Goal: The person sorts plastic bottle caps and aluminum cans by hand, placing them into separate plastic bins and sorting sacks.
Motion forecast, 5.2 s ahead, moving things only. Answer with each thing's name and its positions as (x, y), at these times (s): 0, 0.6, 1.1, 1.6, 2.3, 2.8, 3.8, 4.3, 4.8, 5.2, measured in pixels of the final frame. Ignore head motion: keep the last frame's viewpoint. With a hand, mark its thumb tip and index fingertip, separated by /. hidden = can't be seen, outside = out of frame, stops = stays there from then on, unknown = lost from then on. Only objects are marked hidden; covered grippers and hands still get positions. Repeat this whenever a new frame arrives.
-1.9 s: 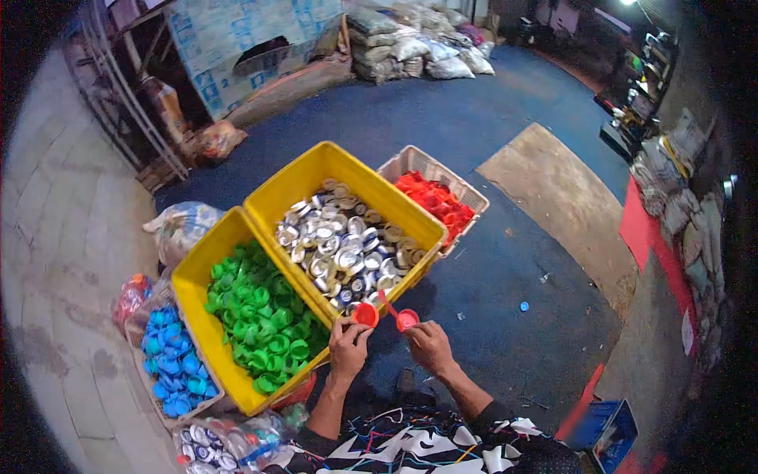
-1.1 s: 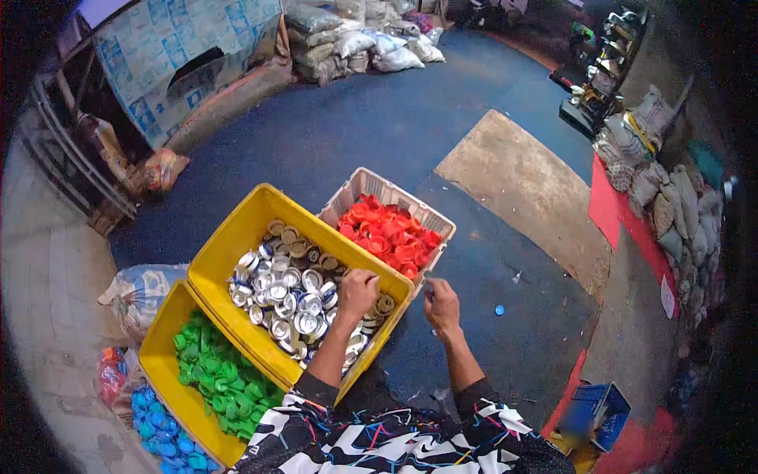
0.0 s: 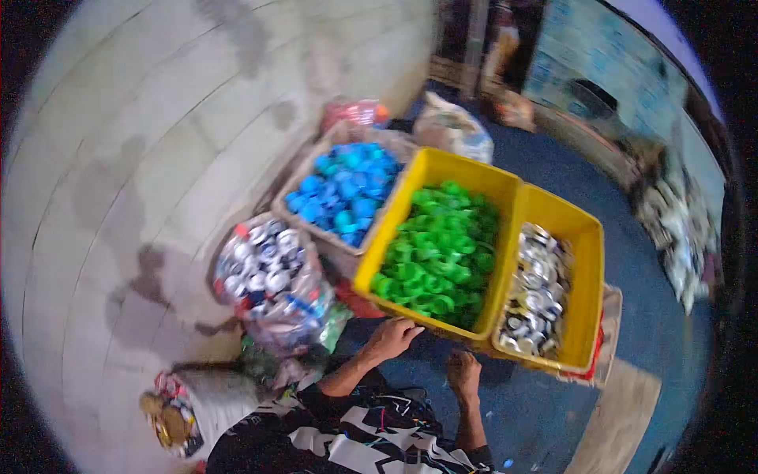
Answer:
bunch of navy and white caps: hidden hidden hidden hidden (230, 281) (242, 287) (238, 284) (204, 266) (208, 271) (214, 274)
bunch of navy and white caps: hidden hidden hidden hidden hidden (264, 246) (277, 254) (267, 249) (258, 250) (246, 258)
left hand: (421, 329)/(409, 331) (241, 307)/(239, 305) (231, 292)/(230, 289) (247, 281)/(252, 278) (226, 283)/(227, 273) (238, 292)/(239, 280) (233, 283)/(236, 275) (212, 277)/(212, 275) (213, 282)/(212, 278) (216, 285)/(216, 285)
right hand: (454, 360)/(454, 353) (270, 294)/(267, 285) (273, 277)/(269, 267) (277, 276)/(281, 269) (267, 279)/(266, 276) (273, 249)/(271, 245) (274, 267)/(281, 262) (269, 279)/(264, 252) (261, 276)/(254, 253) (261, 281)/(246, 257)

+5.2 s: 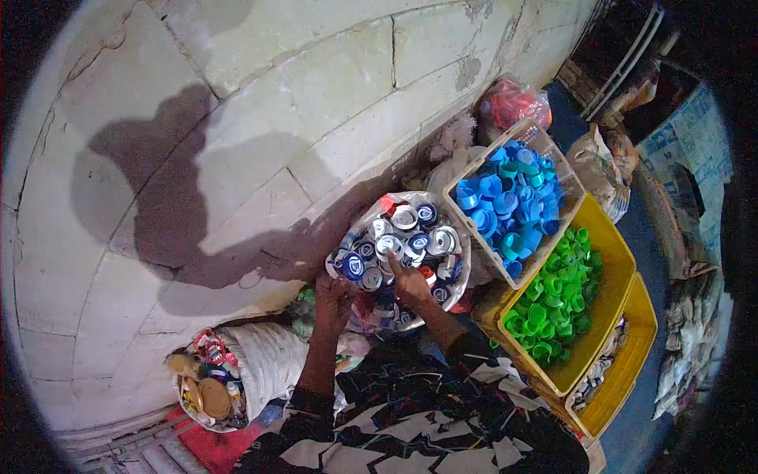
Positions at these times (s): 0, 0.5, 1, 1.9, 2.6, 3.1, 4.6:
bunch of navy and white caps: (347, 265) (365, 272) (460, 282) (599, 405) hidden hidden hidden
bunch of navy and white caps: (388, 248) (433, 244) (510, 319) (573, 447) hidden hidden hidden
left hand: (347, 283)/(346, 280) (360, 286)/(358, 279) (453, 298)/(452, 292) (586, 415)/(594, 408) (619, 363)/(622, 357) (580, 385)/(567, 391) (405, 369)/(395, 371)
right hand: (400, 282)/(392, 250) (407, 281)/(421, 250) (494, 335)/(506, 326) (559, 452)/(571, 448) (614, 397)/(623, 386) (581, 410)/(586, 401) (433, 270)/(429, 268)

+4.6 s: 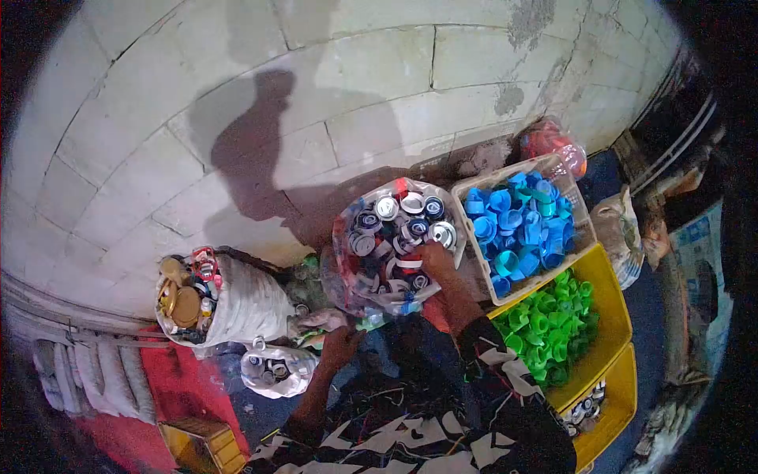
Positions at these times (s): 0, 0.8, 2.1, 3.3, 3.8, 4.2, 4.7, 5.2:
large red bottle cap: (413, 256) (451, 259) (425, 265) (439, 256) (456, 282) (503, 396) outside outside
small orange-red bottle cap: hidden hidden (376, 220) (368, 234) (418, 255) (498, 361) outside outside
left hand: (362, 334)/(353, 335) (382, 247)/(380, 240) (370, 220)/(367, 221) (357, 250)/(364, 244) (410, 268)/(404, 262) (487, 367)/(486, 354) outside outside
right hand: (422, 255)/(419, 253) (452, 274)/(457, 272) (431, 272)/(436, 273) (426, 285)/(428, 267) (440, 306)/(443, 296) (482, 403)/(490, 404) outside outside

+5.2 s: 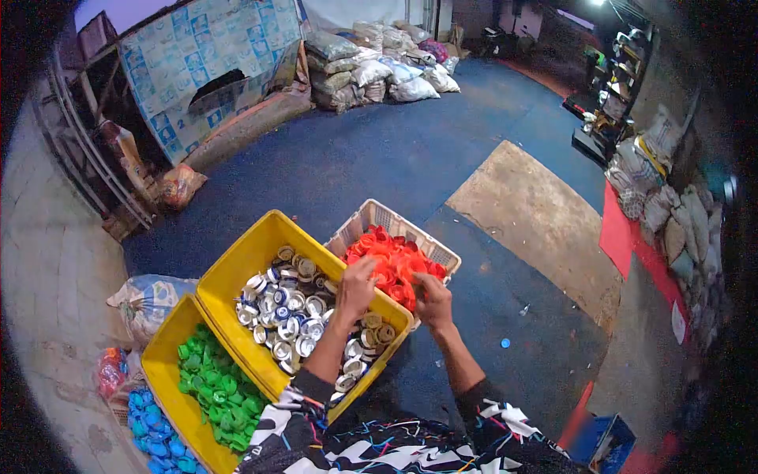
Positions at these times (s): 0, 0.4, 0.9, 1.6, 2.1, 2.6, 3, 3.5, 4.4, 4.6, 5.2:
left hand: (375, 277)/(372, 265) (349, 304)/(341, 313) (340, 432)/(337, 442) outside outside outside outside outside outside outside outside
right hand: (417, 288)/(416, 278) (410, 318)/(408, 307) (402, 406)/(396, 401) outside outside outside outside outside outside outside outside

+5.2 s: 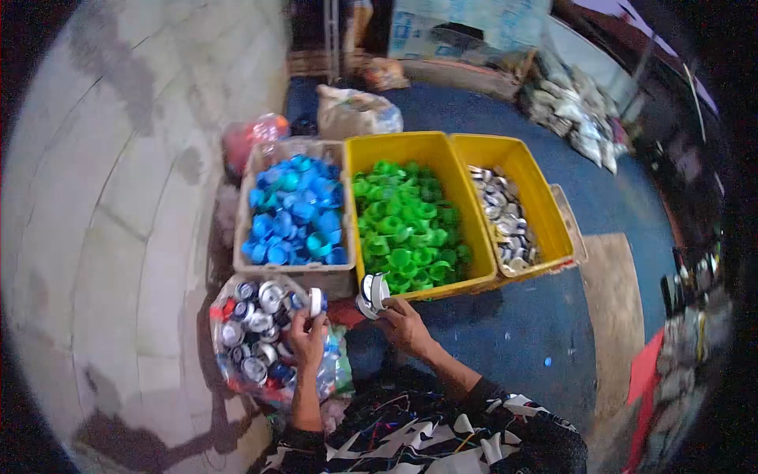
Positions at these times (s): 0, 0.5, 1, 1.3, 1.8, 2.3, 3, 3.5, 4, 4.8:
bunch of navy and white caps: (373, 296) (497, 268) (552, 184) hidden hidden hidden hidden hidden hidden hidden
navy and white cap: (316, 302) (469, 257) (503, 172) hidden hidden hidden hidden hidden hidden hidden
bunch of navy and white caps: hidden hidden hidden hidden hidden (262, 301) (257, 305) (303, 294) (257, 332) (270, 326)
navy and white cap: hidden hidden hidden hidden hidden hidden hidden (254, 327) (229, 361) (228, 353)
left hand: (322, 315)/(313, 309) (471, 272)/(469, 267) (515, 186)/(512, 177) (479, 209)/(471, 212) (384, 290)/(379, 305) (285, 370)/(283, 376) (255, 354)/(251, 343) (255, 340)/(257, 334) (238, 370)/(233, 370) (238, 360)/(236, 362)
right hand: (379, 325)/(380, 315) (492, 292)/(497, 284) (547, 210)/(551, 196) (527, 241)/(529, 232) (473, 239)/(471, 230) (314, 319)/(309, 312) (267, 297)/(265, 295) (305, 298)/(301, 299) (254, 324)/(260, 319) (269, 317)/(268, 309)

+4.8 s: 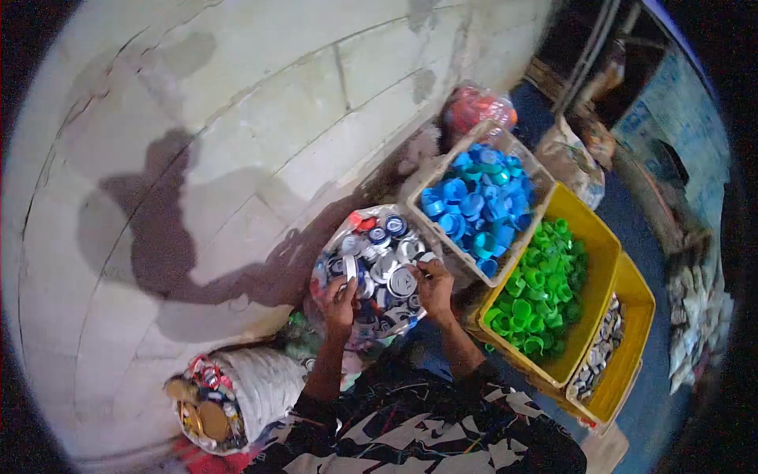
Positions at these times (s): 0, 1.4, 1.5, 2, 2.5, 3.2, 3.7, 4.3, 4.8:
bunch of navy and white caps: hidden hidden hidden (410, 251) (410, 251) (414, 249) (431, 263) (418, 268) (454, 263)
navy and white cap: hidden hidden hidden hidden hidden hidden (387, 251) (392, 266) (386, 267)
left hand: (356, 282)/(351, 281) (624, 317)/(620, 314) (615, 317)/(608, 314) (504, 313)/(484, 318) (361, 310)/(353, 316) (382, 287)/(377, 280) (393, 265)/(392, 251) (392, 281)/(393, 269) (381, 281)/(389, 272)
right hand: (412, 271)/(417, 264) (624, 356)/(631, 350) (610, 355)/(616, 351) (549, 324)/(554, 318) (421, 283)/(418, 275) (417, 259)/(423, 242) (432, 279)/(437, 264) (406, 280)/(408, 278) (456, 281)/(459, 280)

